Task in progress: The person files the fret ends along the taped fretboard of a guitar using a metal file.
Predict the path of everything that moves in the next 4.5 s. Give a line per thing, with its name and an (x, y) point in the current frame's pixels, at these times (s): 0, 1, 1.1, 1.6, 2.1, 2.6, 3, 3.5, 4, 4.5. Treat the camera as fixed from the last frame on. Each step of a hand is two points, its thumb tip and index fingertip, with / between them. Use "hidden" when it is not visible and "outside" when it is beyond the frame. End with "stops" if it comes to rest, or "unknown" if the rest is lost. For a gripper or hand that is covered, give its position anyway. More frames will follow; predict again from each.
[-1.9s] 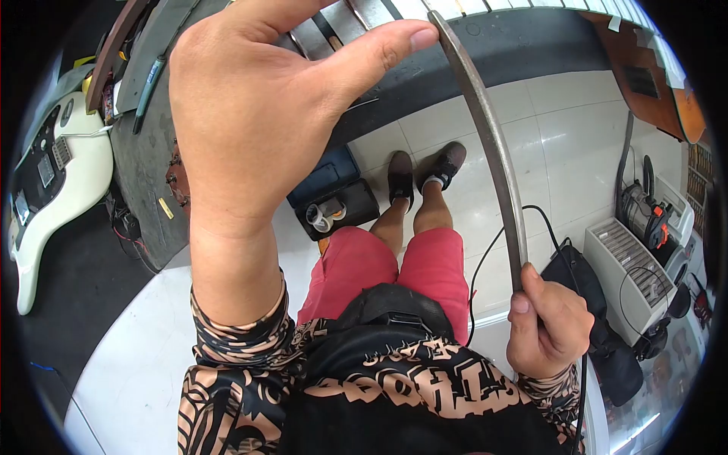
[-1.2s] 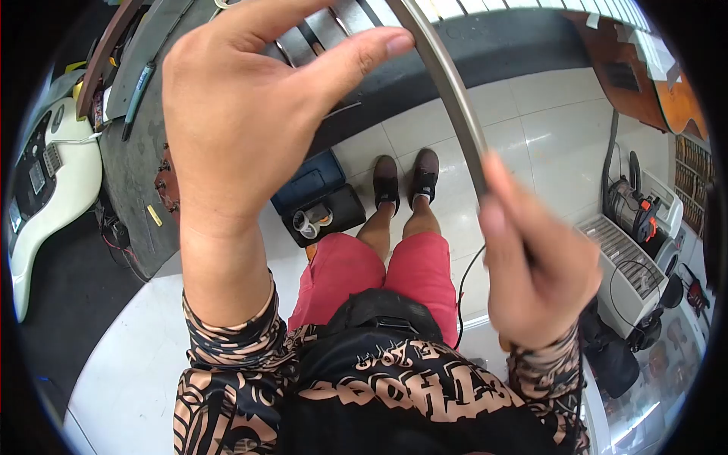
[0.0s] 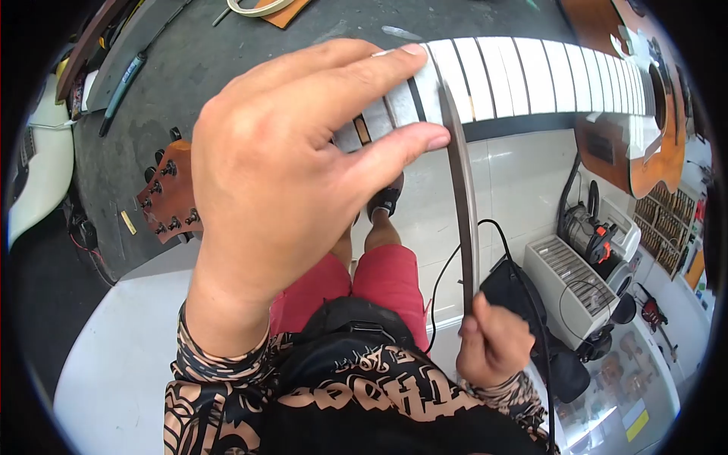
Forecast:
long metal file with wooden handle: (466, 216) (466, 196) (464, 196) (474, 197) (516, 183) (492, 228) (477, 226) (468, 231) (500, 152) (484, 219)
left hand: (401, 134)/(404, 59) (395, 135)/(400, 54) (395, 144)/(402, 62) (401, 134)/(406, 56) (425, 134)/(424, 55) (445, 147)/(396, 59) (464, 158)/(418, 80) (454, 144)/(418, 57) (453, 141)/(431, 60) (423, 133)/(380, 47)
right hand: (471, 313)/(470, 289) (460, 304)/(472, 279) (459, 306)/(469, 280) (459, 316)/(471, 294) (497, 272)/(514, 235) (475, 322)/(488, 294) (468, 324)/(476, 299) (461, 332)/(472, 307) (504, 183)/(517, 123) (483, 312)/(494, 257)

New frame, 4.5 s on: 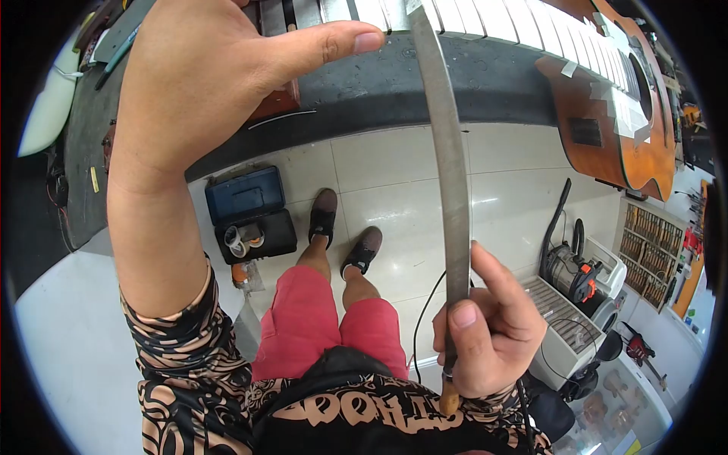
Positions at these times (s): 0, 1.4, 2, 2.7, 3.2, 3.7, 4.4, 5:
long metal file with wooden handle: (453, 182) (420, 188) (414, 161) (391, 26) (390, 26) (564, 120) (489, 186) (475, 193)
left hand: (366, 45)/outside (345, 59)/outside (339, 55)/outside (351, 50)/outside (347, 53)/outside (355, 59)/outside unknown
right hand: (455, 308)/(468, 236) (412, 323)/(423, 267) (416, 310)/(431, 245) (403, 75)/(406, 8) (405, 105)/(410, 36) (544, 256)/(553, 175) (481, 320)/(496, 276) (469, 316)/(481, 274)

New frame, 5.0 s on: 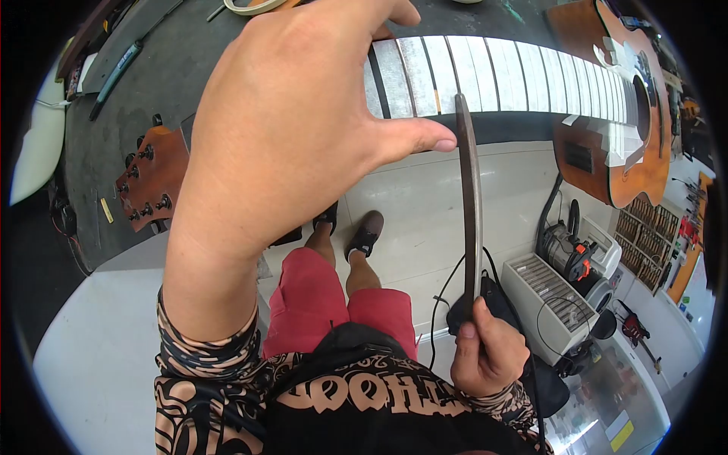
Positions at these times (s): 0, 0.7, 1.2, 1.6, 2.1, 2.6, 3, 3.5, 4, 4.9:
long metal file with wooden handle: (472, 222) (480, 162) (490, 174) (497, 210) (496, 212) (601, 181) (616, 317) (635, 277) (678, 253) (519, 264)
white plastic stool: hidden hidden hidden hidden hidden hidden (333, 365) (313, 352) (317, 300) hidden
right hand: (463, 320)/(473, 293) (473, 262)/(486, 214) (470, 293)/(485, 250) (468, 318)/(479, 285) (463, 298)/(474, 261) (538, 285)/(584, 205) (584, 347)/(612, 316) (606, 302)/(639, 271) (637, 300)/(657, 275) (485, 331)/(507, 317)

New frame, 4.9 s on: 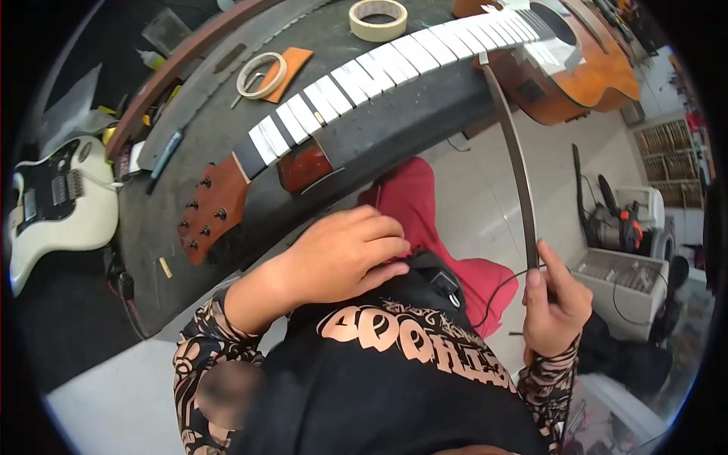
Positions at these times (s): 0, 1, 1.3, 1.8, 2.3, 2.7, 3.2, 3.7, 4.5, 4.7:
long metal file with wooden handle: (522, 188) (449, 156) (392, 75) (396, 81) (401, 91) (386, 52) (392, 46) (399, 40) (448, 161) (386, 71)
left hand: (396, 273)/(406, 247) (396, 141)/(385, 97) (400, 137)/(384, 96) (398, 138)/(383, 99) (386, 139)/(378, 100) (415, 159)/(386, 107) (405, 152)/(385, 101) (402, 154)/(386, 98) (393, 138)/(385, 96) (392, 138)/(383, 99)
right hand: (533, 273)/(543, 243) (491, 243)/(483, 195) (442, 135)/(418, 92) (442, 144)/(416, 95) (458, 166)/(431, 112) (415, 133)/(410, 113) (394, 148)/(388, 144) (409, 149)/(409, 148) (491, 251)/(482, 199) (440, 138)/(417, 87)

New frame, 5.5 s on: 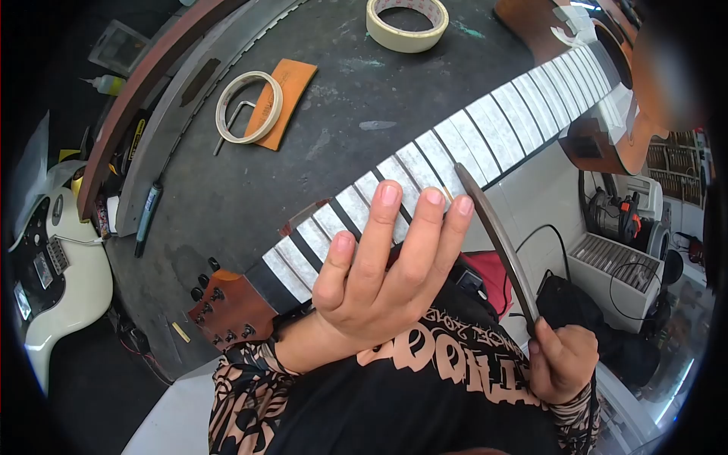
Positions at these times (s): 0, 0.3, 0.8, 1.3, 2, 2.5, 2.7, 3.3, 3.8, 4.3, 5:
long metal file with wooden handle: (504, 250) (457, 153) (461, 150) (463, 149) (534, 198) (522, 244) (512, 240) (495, 211) (508, 232) (511, 225) (525, 235)
left hand: (450, 235)/(454, 199) (449, 235)/(447, 196) (453, 237)/(455, 196) (454, 237)/(458, 197) (449, 233)/(454, 193) (424, 242)/(450, 204) (414, 247)/(450, 204) (422, 240)/(453, 201) (423, 240)/(451, 200) (423, 239)/(447, 198) (429, 237)/(448, 206)
right hand: (533, 343)/(535, 316) (510, 258)/(497, 203) (522, 267)/(504, 209) (515, 266)/(505, 213) (548, 306)/(556, 268) (538, 342)/(545, 319) (535, 338)/(540, 314) (526, 297)/(521, 265) (531, 325)/(532, 303) (532, 324)/(534, 297) (534, 336)/(534, 311)

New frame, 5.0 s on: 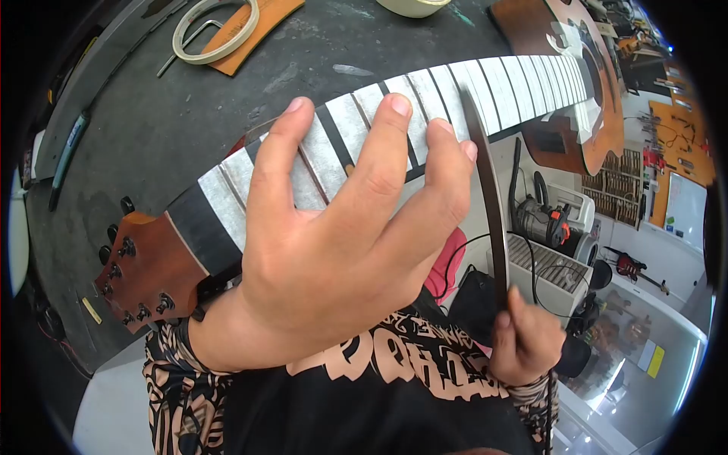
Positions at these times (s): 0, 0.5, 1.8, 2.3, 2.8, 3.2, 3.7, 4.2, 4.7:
long metal file with wooden handle: (494, 210) (498, 218) (483, 180) (518, 214) (486, 222) (465, 237) (445, 211) (447, 125) (454, 91)
left hand: (416, 188)/(449, 152) (420, 181)/(445, 149) (405, 197)/(453, 146) (390, 237)/(444, 113) (99, 313)/(106, 147) (109, 281)/(160, 196) (108, 282)/(166, 221) (106, 283)/(167, 219) unknown
right hand: (498, 314)/(505, 287) (494, 318)/(503, 288) (506, 273)/(504, 235) (539, 270)/(529, 232) (510, 303)/(502, 255) (507, 334)/(510, 298) (497, 323)/(504, 280) (498, 239)/(496, 170) (497, 203)/(493, 129)

